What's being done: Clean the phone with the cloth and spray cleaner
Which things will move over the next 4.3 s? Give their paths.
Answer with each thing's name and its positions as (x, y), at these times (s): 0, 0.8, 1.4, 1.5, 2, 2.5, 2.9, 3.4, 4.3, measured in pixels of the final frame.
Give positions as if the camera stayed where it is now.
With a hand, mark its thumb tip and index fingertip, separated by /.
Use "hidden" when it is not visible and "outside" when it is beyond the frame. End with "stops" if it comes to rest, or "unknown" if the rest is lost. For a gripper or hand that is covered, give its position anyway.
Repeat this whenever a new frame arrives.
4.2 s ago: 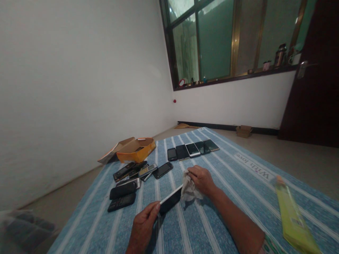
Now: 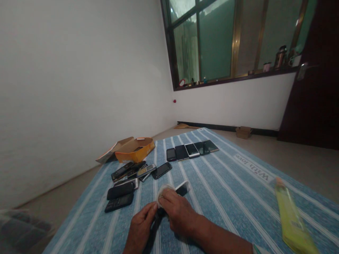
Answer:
light grey cleaning cloth: (164, 194) (170, 190) (173, 187) (173, 188) (159, 202) (173, 191) (184, 198) (188, 195) (175, 212)
right hand: (167, 211)/(158, 209) (169, 200)/(166, 202) (172, 196)/(168, 198) (171, 197)/(167, 199) (158, 210)/(155, 212) (173, 196)/(169, 198) (184, 187)/(178, 189) (188, 182)/(183, 183) (175, 199)/(170, 198)

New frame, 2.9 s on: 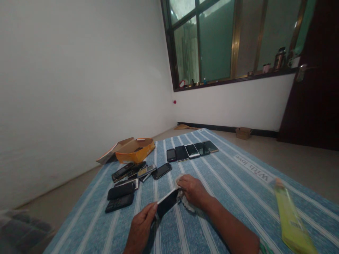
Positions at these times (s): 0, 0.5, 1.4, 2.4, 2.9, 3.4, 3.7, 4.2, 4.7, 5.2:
light grey cleaning cloth: (184, 198) (188, 196) (175, 213) (166, 216) (159, 217) (161, 216) (174, 213) (169, 214) (178, 207) (166, 214)
right hand: (184, 187)/(178, 190) (189, 183)/(183, 184) (175, 199)/(170, 198) (166, 206)/(163, 206) (161, 213)/(156, 212) (162, 212)/(158, 212) (174, 198)/(170, 198) (170, 203)/(167, 203) (179, 192)/(175, 193) (169, 207)/(164, 206)

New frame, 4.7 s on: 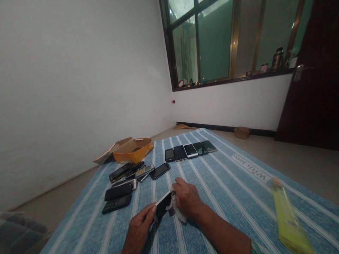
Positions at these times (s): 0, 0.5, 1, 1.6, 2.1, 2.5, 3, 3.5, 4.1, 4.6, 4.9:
light grey cleaning cloth: (176, 207) (164, 214) (177, 207) (162, 213) (171, 212) (160, 209) (174, 206) (159, 213) (163, 209) (156, 214) (156, 215)
right hand: (177, 193)/(173, 193) (167, 208)/(162, 207) (179, 192)/(174, 192) (166, 210)/(161, 207) (173, 200)/(168, 198) (165, 217)/(158, 207) (173, 194)/(170, 191) (163, 211)/(159, 208) (167, 207)/(162, 205) (160, 217)/(153, 213) (159, 217)/(154, 213)

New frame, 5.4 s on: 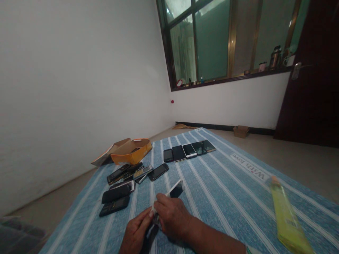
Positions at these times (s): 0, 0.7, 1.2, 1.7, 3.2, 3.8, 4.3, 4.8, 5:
light grey cleaning cloth: (155, 216) (177, 206) (159, 212) (172, 208) (160, 211) (180, 199) (161, 213) (158, 221) (157, 221)
left hand: (157, 210)/(162, 210) (156, 211)/(161, 209) (157, 211)/(161, 208) (157, 210)/(162, 208) (158, 211)/(162, 211) (156, 211)/(161, 210) (158, 211)/(161, 210) (159, 214)/(162, 216) (158, 213)/(163, 217)
right hand: (159, 215)/(155, 213) (180, 189)/(175, 188) (164, 213)/(158, 209) (175, 197)/(168, 194) (164, 213)/(159, 208) (183, 188)/(177, 185) (164, 213)/(159, 210) (157, 226)/(149, 222) (158, 225)/(152, 219)

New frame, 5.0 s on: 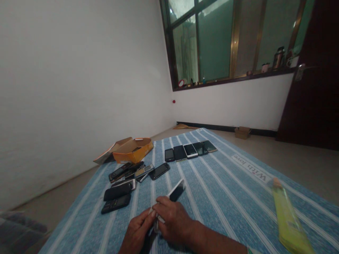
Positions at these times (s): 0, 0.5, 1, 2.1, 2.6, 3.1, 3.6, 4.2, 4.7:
light grey cleaning cloth: (158, 219) (161, 214) (176, 205) (157, 216) (159, 220) (158, 219) (173, 210) (162, 208) (179, 202)
left hand: (159, 211)/(164, 216) (160, 210)/(164, 211) (160, 210)/(163, 210) (162, 214)/(163, 216) (160, 212)/(164, 214) (160, 211)/(165, 210) stops
right hand: (159, 223)/(153, 217) (164, 213)/(161, 209) (180, 190)/(175, 188) (160, 219)/(156, 217) (165, 222)/(154, 215) (161, 224)/(155, 217) (175, 200)/(170, 196) (168, 211)/(161, 208) (183, 190)/(176, 186)

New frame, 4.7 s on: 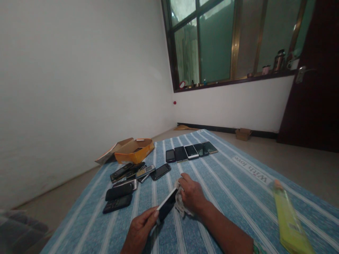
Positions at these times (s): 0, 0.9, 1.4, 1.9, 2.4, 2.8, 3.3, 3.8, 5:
light grey cleaning cloth: (181, 202) (180, 203) (167, 207) (168, 205) (178, 203) (182, 201) (184, 198) (187, 199) (170, 204)
right hand: (184, 190)/(178, 186) (183, 193)/(176, 189) (172, 206)/(166, 205) (173, 205)/(167, 204) (181, 194)/(174, 193) (185, 190)/(178, 187) (187, 184)/(180, 179) (188, 183)/(182, 179) (174, 193)/(161, 187)

